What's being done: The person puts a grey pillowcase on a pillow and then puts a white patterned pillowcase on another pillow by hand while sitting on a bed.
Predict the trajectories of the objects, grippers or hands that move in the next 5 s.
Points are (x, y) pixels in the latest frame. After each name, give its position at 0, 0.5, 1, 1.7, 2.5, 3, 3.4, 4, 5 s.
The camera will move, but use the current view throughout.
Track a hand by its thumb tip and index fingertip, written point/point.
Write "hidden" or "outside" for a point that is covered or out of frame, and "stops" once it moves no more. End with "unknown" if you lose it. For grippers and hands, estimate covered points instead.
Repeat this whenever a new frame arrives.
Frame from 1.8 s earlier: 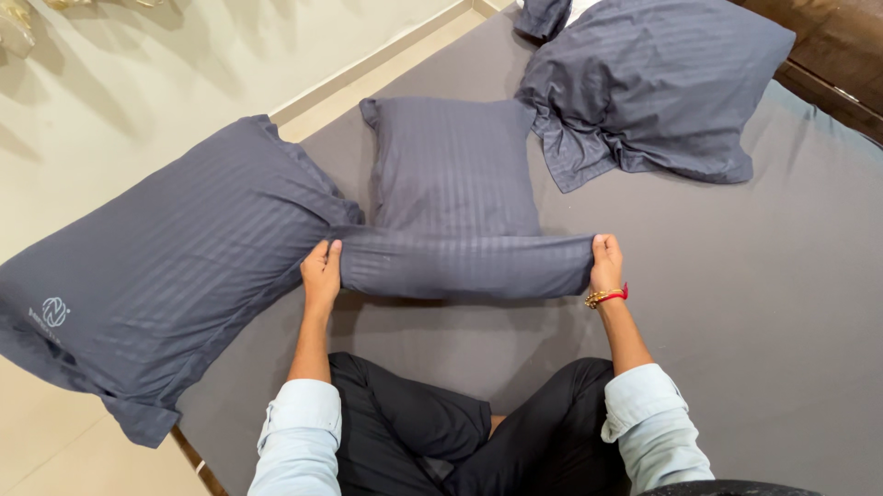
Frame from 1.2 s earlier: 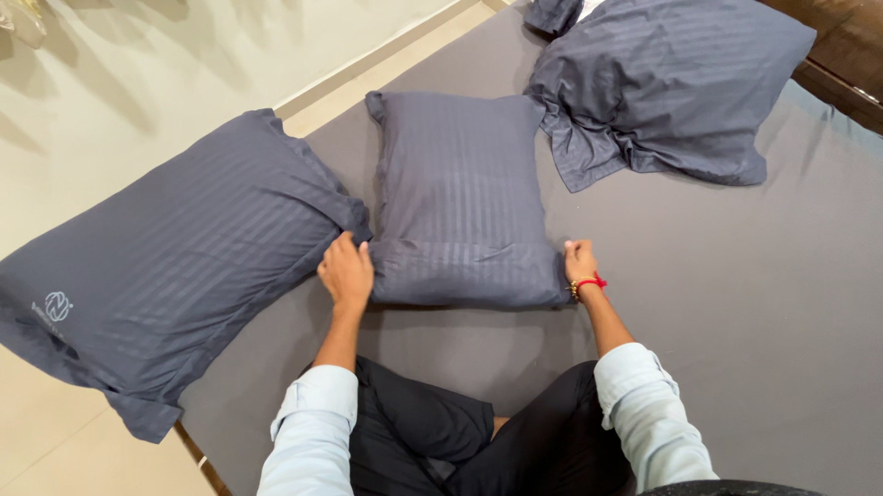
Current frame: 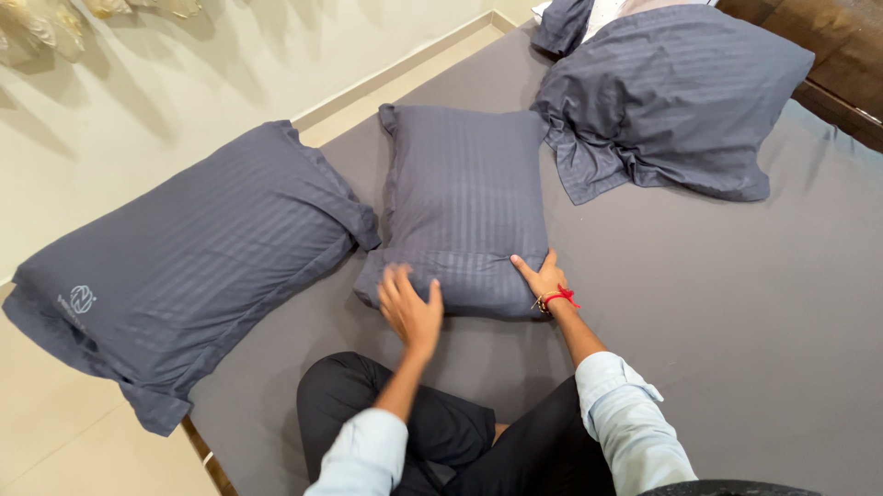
pillow in grey striped pillowcase: (462, 211) (444, 229) (434, 236) (444, 233) (215, 201) (197, 219) (175, 239) (208, 230) (208, 230)
dusty pink pillow cover: (642, 6) (642, 6) (642, 6) (642, 6) (642, 6) (642, 6) (642, 6) (642, 6) (708, 24)
left hand: (437, 284)/(403, 269) (424, 276)/(388, 285) (405, 283)/(374, 293) (406, 271)/(362, 275) (77, 229)/(18, 237) (158, 245)/(106, 231) (158, 237)/(95, 233) (442, 223)/(425, 189) (503, 214)/(533, 183)
right hand: (513, 260)/(555, 251) (478, 291)/(500, 299) (451, 273)/(453, 231) (507, 179)/(536, 182) (357, 148)/(375, 139) (319, 249)/(286, 193) (327, 255)/(303, 204) (497, 222)/(520, 189) (514, 235)/(515, 230)

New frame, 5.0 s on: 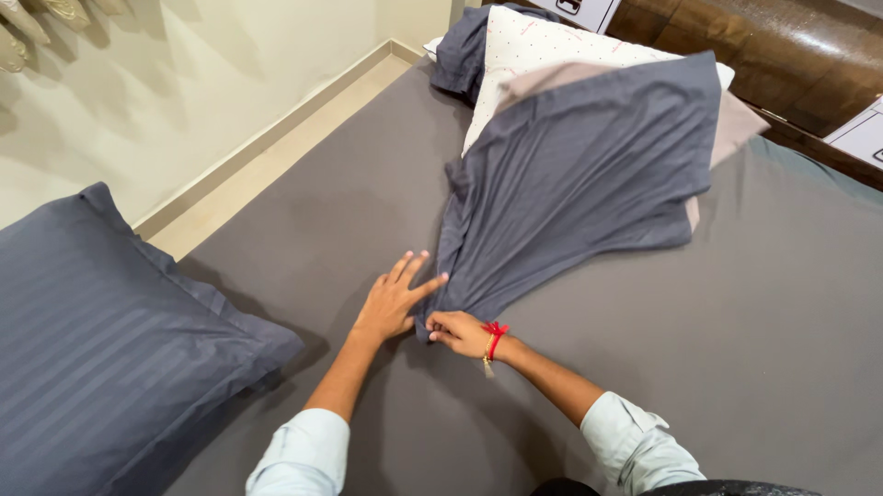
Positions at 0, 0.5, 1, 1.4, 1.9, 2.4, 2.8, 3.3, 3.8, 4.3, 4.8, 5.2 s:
empty grey pillowcase: (579, 172) (527, 264) (464, 287) (426, 294) (381, 283) (370, 296) (373, 292) (301, 315) (290, 287) stops
dusty pink pillow cover: (607, 76) (604, 163) (585, 216) (517, 229) (436, 230) (418, 229) (423, 230) (309, 225) (304, 218) (304, 218) (304, 218) (285, 220)
white dotted pillow: (566, 52) (566, 52) (566, 52) (566, 52) (566, 52) (583, 112) (562, 158) (525, 338) (513, 356) (433, 495) (426, 440) (441, 416)
left hand: (414, 317)/(441, 277) (378, 333)/(373, 326) (356, 326)/(357, 276) (433, 291)/(436, 235) (379, 235)/(373, 202) (415, 280)/(405, 227) (388, 261)/(389, 228) (302, 274)/(281, 239) (412, 373)/(395, 367) (343, 480)/(329, 465) (356, 384)/(322, 346) (365, 368)/(338, 338)
right hand: (433, 337)/(433, 330) (501, 273)/(505, 239) (535, 244)/(544, 212) (446, 263)/(449, 268) (491, 184)/(489, 185) (495, 160)/(492, 173) (530, 235)/(537, 252) (522, 444)/(529, 454) (566, 350)/(591, 328) (508, 431)/(520, 401) (326, 305)/(346, 231) (321, 266)/(320, 236)

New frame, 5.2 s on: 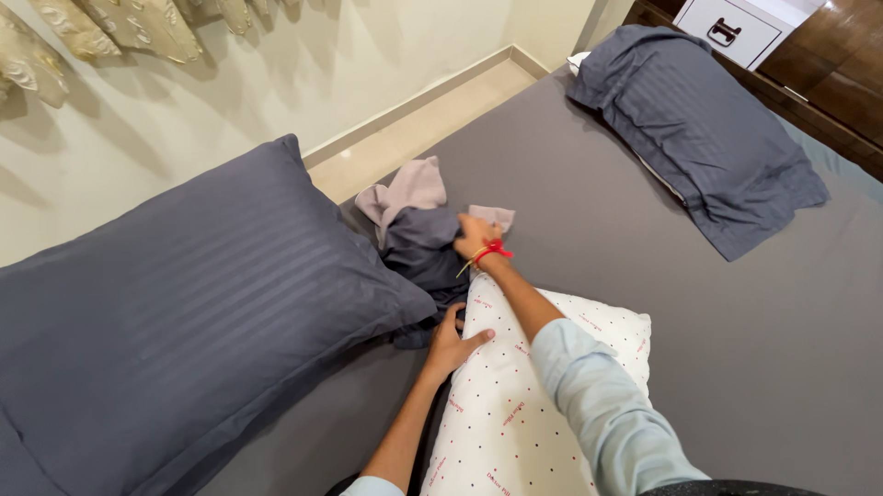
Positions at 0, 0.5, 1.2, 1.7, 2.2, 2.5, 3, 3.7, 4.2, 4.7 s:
empty grey pillowcase: (425, 251) (637, 255) outside outside (667, 303) (713, 323) stops
dusty pink pillow cover: (421, 193) (696, 210) (799, 314) (458, 294) (474, 308) (470, 308) (483, 308) (519, 327) (603, 337) (548, 299)
white dotted pillow: (531, 400) (531, 425) (522, 470) (510, 443) (510, 443) (510, 443) outside outside stops
left hand: (492, 335)/(463, 305) (475, 365)/(449, 303) (469, 384)/(453, 324) (421, 325)/(419, 312) (453, 343)/(448, 323) (454, 348)/(449, 324) (477, 367)/(468, 353) (461, 376)/(452, 353) (465, 357)/(471, 346) (481, 294)/(495, 297)
right hand: (455, 239)/(457, 213) (768, 251)/(797, 237) (731, 284)/(745, 261) (622, 317)/(633, 290) (688, 319)/(705, 310) (617, 333)/(624, 314) (608, 408)/(624, 359) (605, 365)/(598, 348) (763, 412)/(745, 370) (598, 316)/(621, 293)

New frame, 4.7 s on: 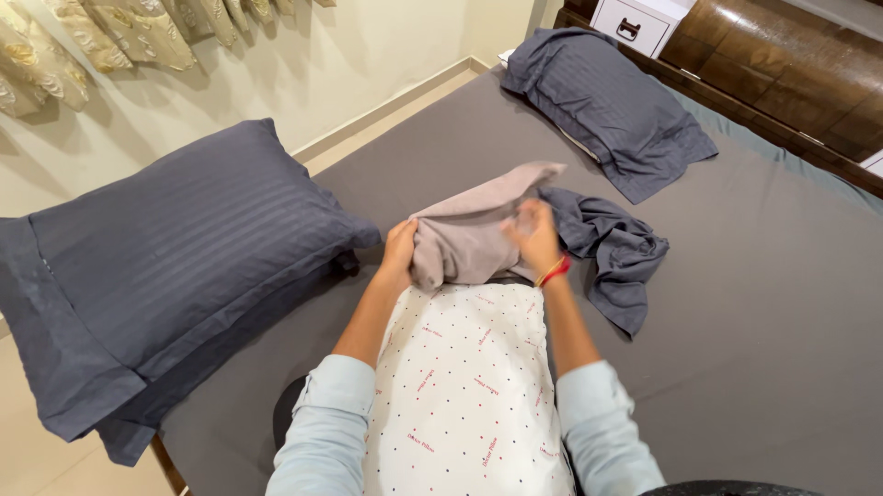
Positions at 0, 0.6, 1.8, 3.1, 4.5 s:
dusty pink pillow cover: (476, 231) (483, 239) (477, 237) (472, 204) (467, 196)
white dotted pillow: (465, 391) (465, 391) (465, 391) (476, 385) (476, 373)
left hand: (414, 219)/(426, 223) (447, 239)/(422, 209) (403, 213)/(418, 213) (423, 264)/(420, 254) (418, 277)/(417, 271)
right hand: (503, 227)/(520, 209) (496, 251)/(493, 253) (534, 236)/(527, 233) (451, 302)/(468, 286) (486, 279)/(507, 287)

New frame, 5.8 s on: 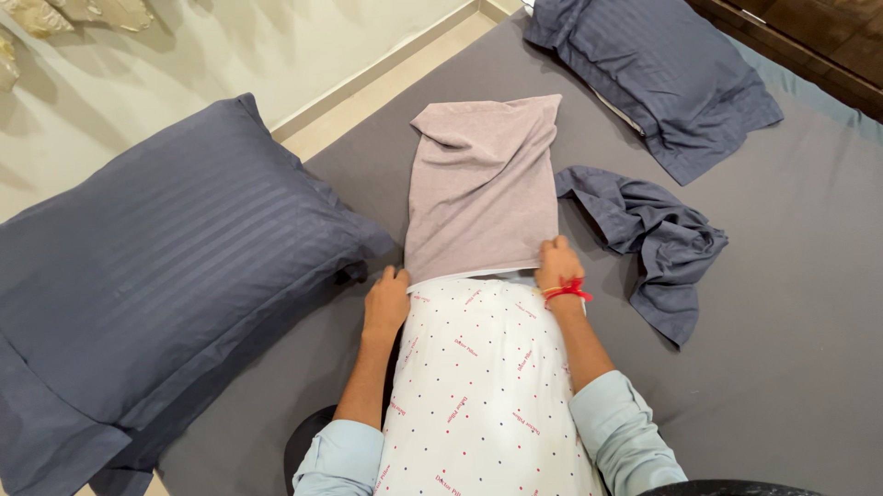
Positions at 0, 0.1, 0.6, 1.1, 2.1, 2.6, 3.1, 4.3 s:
dusty pink pillow cover: (483, 187) (485, 191) (494, 190) (495, 195) (504, 203) (494, 205) (488, 205) (486, 236)
left hand: (401, 287)/(403, 279) (405, 293)/(403, 287) (423, 293)/(420, 284) (541, 316)/(518, 291) (512, 283)/(517, 282) (413, 277)/(416, 257) (406, 285)/(404, 273) (405, 326)/(401, 314)
right hand: (544, 266)/(543, 255) (560, 273)/(563, 259) (573, 284)/(587, 277) (568, 275)/(572, 269) (585, 298)/(602, 278) (571, 304)/(582, 293) (547, 306)/(563, 295) (572, 330)/(571, 322)

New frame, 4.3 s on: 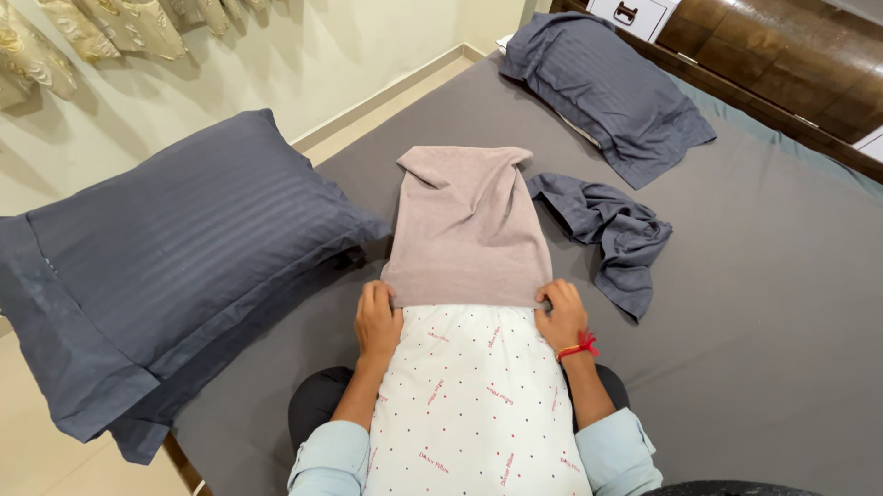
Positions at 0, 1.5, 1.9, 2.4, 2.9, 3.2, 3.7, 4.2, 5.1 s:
dusty pink pillow cover: (466, 227) (467, 228) (463, 245) (460, 244) (459, 252) (458, 251) (463, 240) (458, 243) (459, 246)
white dotted pillow: (472, 400) (472, 400) (472, 400) (472, 400) (472, 400) (472, 400) (476, 410) (476, 418) (476, 418)
left hand: (396, 309)/(392, 297) (389, 307)/(382, 300) (385, 330)/(387, 327) (396, 313)/(396, 305) (391, 335)/(379, 316) (382, 340)/(379, 321) (388, 299)/(380, 282) (397, 314)/(400, 314) (392, 326)/(383, 307)
right hand: (543, 309)/(542, 300) (550, 313)/(566, 286) (550, 332)/(552, 321) (530, 317)/(533, 303) (537, 339)/(545, 322) (531, 351)/(538, 335) (544, 291)/(550, 275) (531, 310)/(525, 303) (534, 316)/(532, 305)

